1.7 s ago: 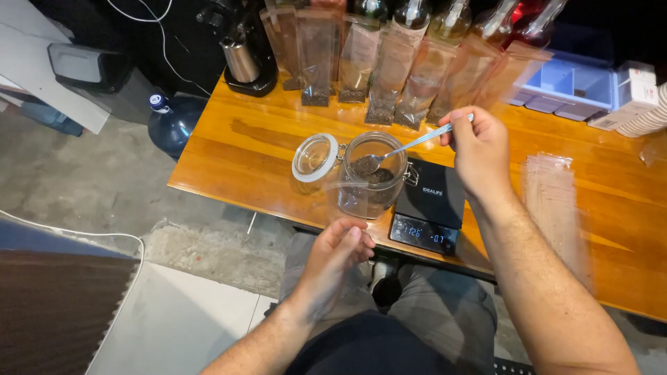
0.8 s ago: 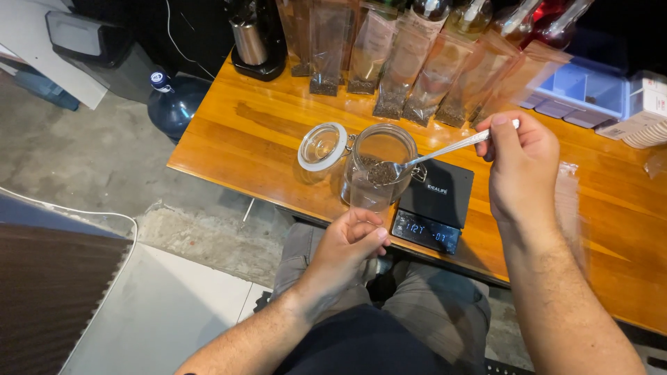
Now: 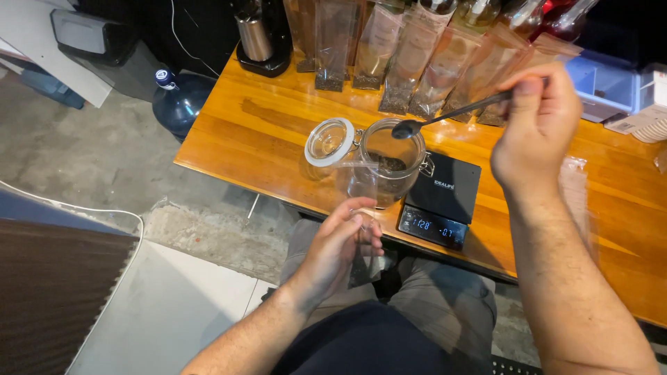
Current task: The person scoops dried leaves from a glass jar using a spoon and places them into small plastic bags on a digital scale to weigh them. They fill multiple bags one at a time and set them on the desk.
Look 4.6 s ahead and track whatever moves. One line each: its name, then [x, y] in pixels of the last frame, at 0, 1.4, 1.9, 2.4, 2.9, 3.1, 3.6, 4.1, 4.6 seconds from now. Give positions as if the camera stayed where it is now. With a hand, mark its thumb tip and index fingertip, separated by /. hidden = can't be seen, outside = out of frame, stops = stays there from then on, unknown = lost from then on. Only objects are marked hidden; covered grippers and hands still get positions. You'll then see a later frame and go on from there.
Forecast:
long metal spoon: [464, 109] [465, 133] [474, 115] [391, 158] [432, 141] [450, 130] [443, 132] [431, 133] [416, 147]
small clear plastic bag: [364, 221] [376, 221] [372, 216] [344, 217] [365, 217] [367, 218] [375, 222] [342, 192] [344, 210]
left hand: [362, 219]/[375, 204] [392, 231]/[389, 207] [370, 213]/[385, 201] [319, 203]/[355, 190] [345, 202]/[375, 188] [367, 213]/[380, 189] [368, 206]/[393, 191] [346, 204]/[356, 179] [328, 194]/[351, 177]
right hand: [530, 72]/[507, 89] [523, 99]/[504, 110] [550, 75]/[530, 92] [392, 144]/[393, 158] [479, 113]/[466, 119] [497, 112]/[483, 111] [490, 97]/[476, 108] [480, 102]/[464, 109] [452, 113]/[437, 122]

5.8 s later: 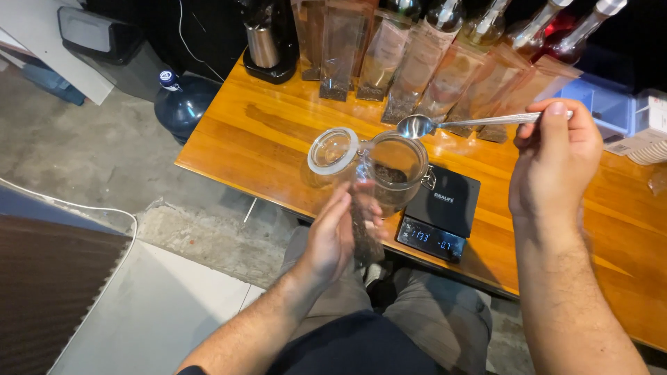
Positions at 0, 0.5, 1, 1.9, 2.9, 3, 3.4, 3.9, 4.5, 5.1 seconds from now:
long metal spoon: [483, 122] [405, 160] stops
small clear plastic bag: [364, 208] [376, 187] [474, 198] [545, 199] [486, 194] [487, 193] [487, 193] [487, 193] [487, 193] [508, 184]
left hand: [349, 195]/[373, 185] [356, 177]/[396, 151] [459, 224]/[463, 197] [436, 260]/[433, 258] [310, 239]/[354, 239] [325, 239]/[366, 244] [349, 241]/[368, 244] [345, 242]/[366, 245] [347, 244]/[370, 246] [382, 273]/[396, 269]
right hand: [557, 105]/[537, 112] [435, 183]/[436, 164] [486, 214]/[489, 208] [517, 209]/[521, 209] [534, 213]/[534, 208] [550, 225]/[541, 205] [590, 242]/[552, 212] [591, 242]/[548, 213] [543, 226]/[532, 203] [521, 211]/[517, 186]

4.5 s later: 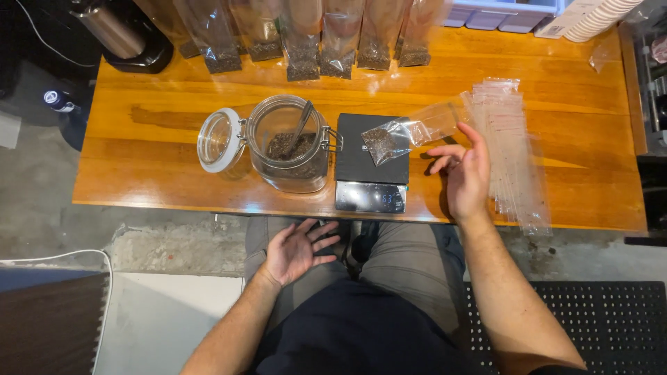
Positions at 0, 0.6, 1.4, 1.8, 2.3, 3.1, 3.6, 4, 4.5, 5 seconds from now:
small clear plastic bag: [413, 131] [422, 118] [104, 129] [216, 37] [209, 10] outside [203, 14] stops
small clear plastic bag: hidden hidden hidden hidden hidden hidden hidden hidden [518, 168] [529, 176]
left hand: [292, 226]/[318, 219] [322, 252]/[339, 241] [127, 149]/[122, 148] [213, 57]/[221, 56] [251, 37]/[251, 33] [236, 8]/[231, 12] [160, 116]/[165, 114] [284, 230]/[266, 208] [275, 224]/[270, 206] [276, 223]/[270, 207]
right hand: [475, 150]/[463, 126] [442, 144]/[434, 117] [446, 155]/[442, 148] [443, 166]/[439, 165] [440, 167]/[436, 166] [440, 166]/[435, 166] [444, 166]/[438, 166] [531, 182]/[540, 170] [532, 195]/[544, 187] [535, 200]/[546, 198]

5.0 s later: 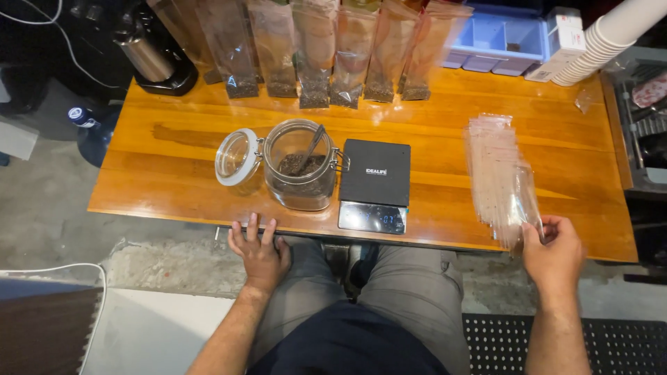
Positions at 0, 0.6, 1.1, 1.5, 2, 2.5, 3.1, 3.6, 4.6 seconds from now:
long metal spoon: [310, 150] [310, 150] [310, 150] [310, 150] [298, 154] [311, 144] [326, 133] [351, 115] [353, 114]
small clear plastic bag: [521, 203] [424, 220] [328, 261] [290, 254] [289, 262] [283, 254] [275, 240] [268, 227] [285, 225]
left hand: [278, 239]/[274, 222] [367, 266]/[356, 228] [333, 247]/[334, 250] [287, 235]/[289, 234] [284, 241]/[285, 241] [292, 238]/[288, 242] [287, 229]/[289, 220] [273, 223]/[283, 195] [282, 213]/[295, 209]
right hand: [527, 226]/[538, 225] [437, 239]/[433, 237] [352, 281]/[351, 282] [366, 191]/[367, 185] [299, 148]/[303, 145] [285, 155]/[280, 159] [351, 87]/[343, 101] [385, 82]/[373, 89] [387, 80]/[375, 88]

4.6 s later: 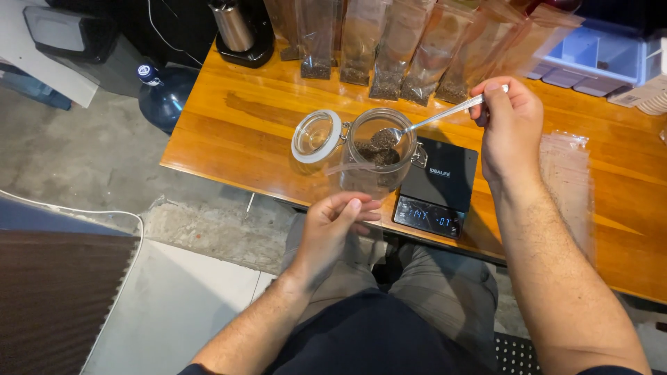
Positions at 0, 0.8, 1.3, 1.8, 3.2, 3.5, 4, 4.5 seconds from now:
long metal spoon: [441, 115] [443, 120] [427, 142] [413, 150] [411, 132] [436, 125] [443, 126] [429, 147]
small clear plastic bag: [360, 214] [363, 223] [362, 230] [359, 235] [348, 231] [353, 228] [357, 226] [352, 237]
left hand: [359, 202]/[371, 200] [374, 202]/[362, 207] [378, 214]/[381, 188] [362, 204]/[384, 185] [350, 214]/[370, 194] [355, 208]/[378, 194] [347, 191]/[384, 192] [343, 197]/[383, 196]
right hand: [488, 87]/[475, 93] [497, 84]/[483, 93] [469, 95]/[456, 111] [451, 100]/[434, 113] [444, 94]/[426, 103] [487, 98]/[469, 101] [501, 88]/[483, 96] [480, 111]/[460, 119]

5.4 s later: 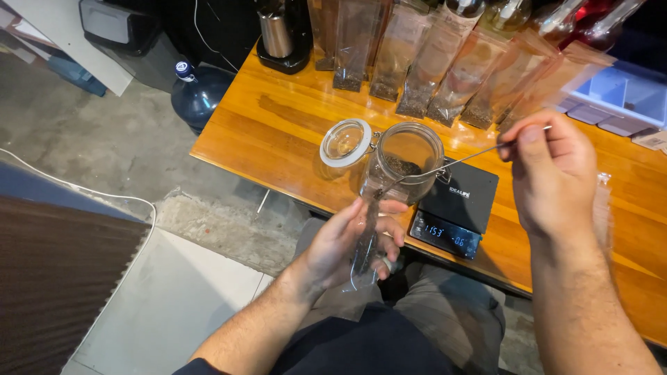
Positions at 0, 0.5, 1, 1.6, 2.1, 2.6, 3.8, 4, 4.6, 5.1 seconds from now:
long metal spoon: [459, 161] [394, 213] [368, 241] [419, 153] [418, 157] [411, 158] [444, 146] [457, 144] [465, 143] [477, 137]
small clear plastic bag: [365, 245] [330, 218] [57, 201] [285, 215] [382, 292] [372, 270] [372, 244] [375, 232] [379, 216] [379, 213]
left hand: [362, 199]/[407, 209] [308, 170]/[357, 172] outside [266, 179]/[295, 172] [389, 275]/[412, 283] [383, 258]/[388, 264] [388, 252]/[387, 240] [391, 250]/[390, 236] [394, 237]/[391, 221] [396, 234]/[393, 221]
right hand: [525, 127]/[514, 138] [421, 225]/[407, 216] [389, 247]/[376, 242] [436, 150]/[425, 150] [426, 148]/[421, 151] [415, 153]/[417, 158] [486, 118]/[469, 126] [513, 122]/[495, 125] [524, 124]/[507, 125] [549, 115]/[533, 118]

